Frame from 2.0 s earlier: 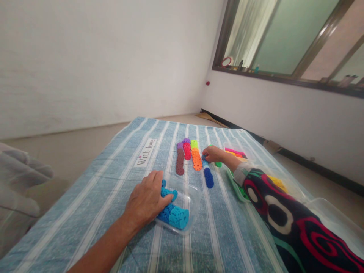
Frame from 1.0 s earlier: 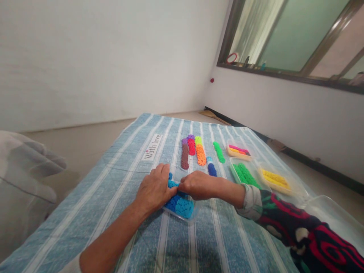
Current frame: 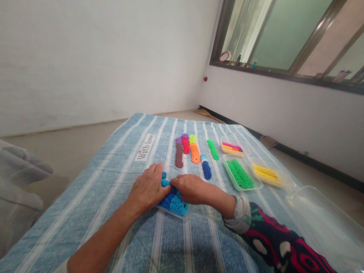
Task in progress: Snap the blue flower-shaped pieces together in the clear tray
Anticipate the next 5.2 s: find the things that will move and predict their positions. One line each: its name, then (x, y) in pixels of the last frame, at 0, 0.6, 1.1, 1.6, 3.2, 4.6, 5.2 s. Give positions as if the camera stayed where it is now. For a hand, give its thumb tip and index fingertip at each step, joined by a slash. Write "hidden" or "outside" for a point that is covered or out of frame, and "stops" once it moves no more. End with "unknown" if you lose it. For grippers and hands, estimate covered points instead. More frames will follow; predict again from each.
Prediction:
small bunch of light blue flower pieces: (168, 183) (169, 183) (169, 184) (178, 187) (178, 187) hidden hidden
left hand: (168, 183)/(163, 170) (172, 185)/(164, 168) (172, 186)/(165, 171) (172, 186)/(166, 171) (173, 186)/(167, 172) (177, 184)/(168, 171) (176, 186)/(168, 171)
right hand: (180, 192)/(175, 191) (180, 190)/(175, 191) (180, 188)/(175, 189) (209, 157)/(205, 154) (203, 161)/(203, 159) (182, 190)/(187, 192) (183, 190)/(185, 188)

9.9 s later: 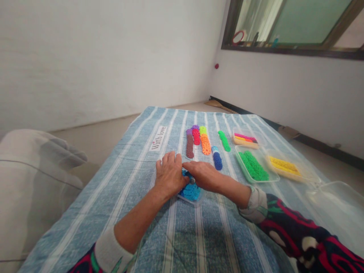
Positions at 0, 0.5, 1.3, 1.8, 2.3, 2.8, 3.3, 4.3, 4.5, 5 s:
right hand: (192, 175)/(186, 173) (192, 177)/(183, 174) (196, 175)/(183, 168) (198, 179)/(187, 178) (199, 187)/(189, 185) (197, 190)/(188, 183) (219, 150)/(215, 147) (214, 160)/(209, 148) stops

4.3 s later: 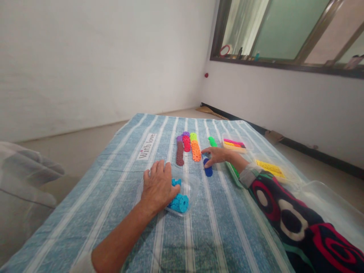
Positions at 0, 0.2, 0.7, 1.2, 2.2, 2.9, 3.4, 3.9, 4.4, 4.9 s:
right hand: (205, 168)/(200, 155) (207, 171)/(199, 155) (206, 169)/(199, 153) (202, 159)/(205, 156) (202, 159)/(206, 157) (202, 158)/(207, 156) (202, 157)/(206, 156) (203, 159)/(207, 157) stops

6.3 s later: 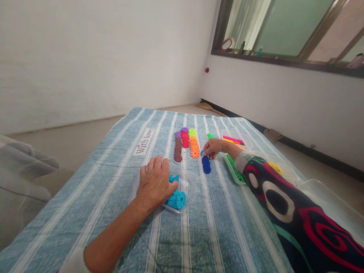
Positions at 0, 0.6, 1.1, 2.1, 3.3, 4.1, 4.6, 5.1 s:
right hand: (203, 158)/(206, 156) (202, 157)/(205, 155) (202, 158)/(206, 156) (202, 165)/(203, 158) (209, 175)/(201, 160) (208, 172)/(199, 156) (208, 171)/(200, 156) (211, 172)/(202, 157)

